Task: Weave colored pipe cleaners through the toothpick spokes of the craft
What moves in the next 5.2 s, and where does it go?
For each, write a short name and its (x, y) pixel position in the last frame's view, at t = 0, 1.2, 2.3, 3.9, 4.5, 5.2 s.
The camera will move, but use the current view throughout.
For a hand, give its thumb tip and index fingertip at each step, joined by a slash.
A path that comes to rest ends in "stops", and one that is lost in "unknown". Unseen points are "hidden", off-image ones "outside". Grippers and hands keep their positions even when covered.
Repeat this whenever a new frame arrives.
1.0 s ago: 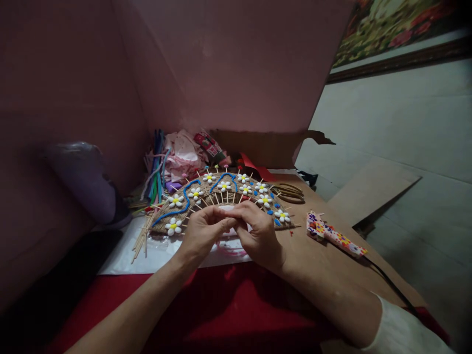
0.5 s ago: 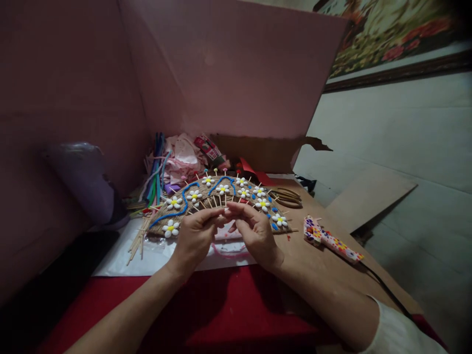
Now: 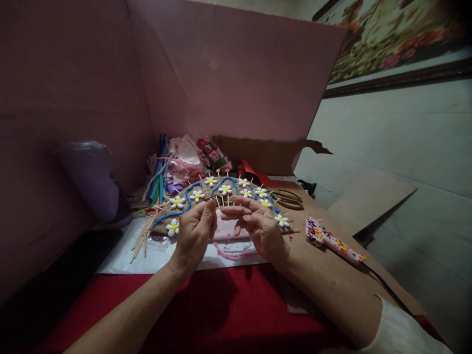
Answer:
pink pipe cleaner: (233, 257) (233, 257) (233, 257) hidden hidden (228, 228)
left hand: (216, 202)/(214, 225) (227, 211)/(222, 210) (230, 219)/(231, 223) (213, 215)/(216, 218) (214, 213)/(220, 211) (219, 219)/(225, 213)
right hand: (245, 220)/(234, 200) (251, 199)/(237, 200) (282, 192)/(277, 201) (215, 228)/(214, 229) (229, 243)/(229, 247) (235, 232)/(232, 238)

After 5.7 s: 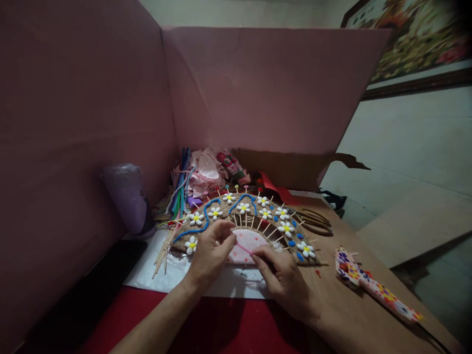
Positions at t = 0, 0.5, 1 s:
left hand: (236, 237)/(237, 230) (230, 230)/(224, 227) (231, 229)/(223, 223)

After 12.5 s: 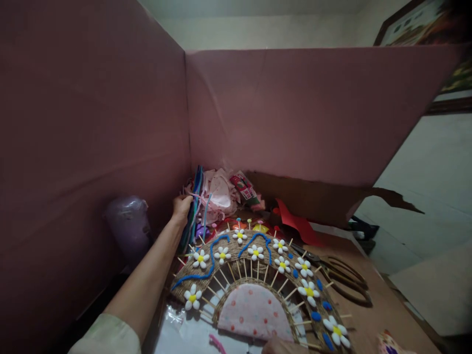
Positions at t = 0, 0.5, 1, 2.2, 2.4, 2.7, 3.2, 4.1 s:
bundle of colored pipe cleaners: (193, 209) (194, 203) (195, 198) (189, 201) (192, 200) (195, 201) (195, 199) (199, 204)
purple pipe cleaner: hidden hidden hidden hidden (205, 177) (206, 192) (209, 181) outside
left hand: (193, 193)/(194, 195) (200, 192)/(199, 196) (202, 196)/(199, 198) (193, 199)/(192, 202) (196, 200)/(195, 203) (199, 202)/(198, 204) (197, 202)/(196, 205) (208, 201)/(207, 199)

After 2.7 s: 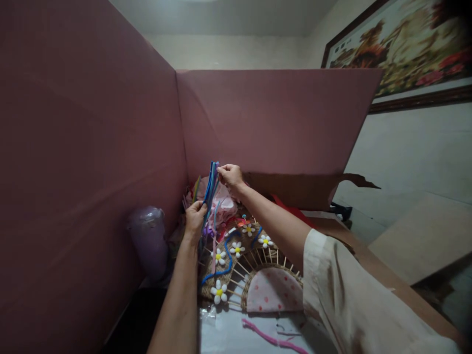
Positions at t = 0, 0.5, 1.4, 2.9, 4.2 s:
bundle of colored pipe cleaners: (206, 204) (204, 203) (212, 206) (224, 227) (224, 227)
purple pipe cleaner: (213, 195) (215, 184) (317, 308) (378, 248) (434, 319)
left hand: (210, 204)/(208, 207) (206, 205)/(205, 208) (218, 202)/(217, 200) (315, 310)/(308, 330) (302, 302)/(306, 310)
right hand: (217, 167)/(217, 174) (229, 159)/(230, 162) (315, 207)/(314, 209) (323, 272)/(317, 275) (308, 297)/(308, 304)

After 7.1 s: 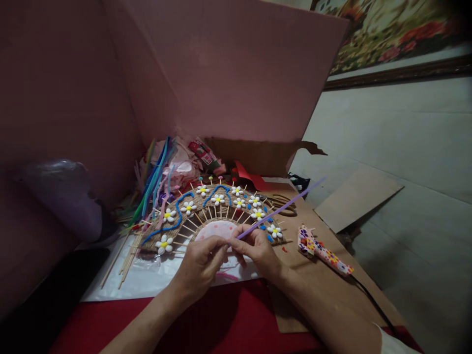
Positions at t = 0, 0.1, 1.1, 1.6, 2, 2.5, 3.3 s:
purple pipe cleaner: (279, 209) (294, 224) (288, 289) (314, 238) (298, 317) (284, 307) (286, 304)
left hand: (227, 247)/(233, 253) (226, 244)/(228, 254) (227, 246)/(230, 254) (222, 249)/(224, 259) (222, 248)/(224, 257) (226, 242)/(229, 241) (225, 245)/(228, 253)

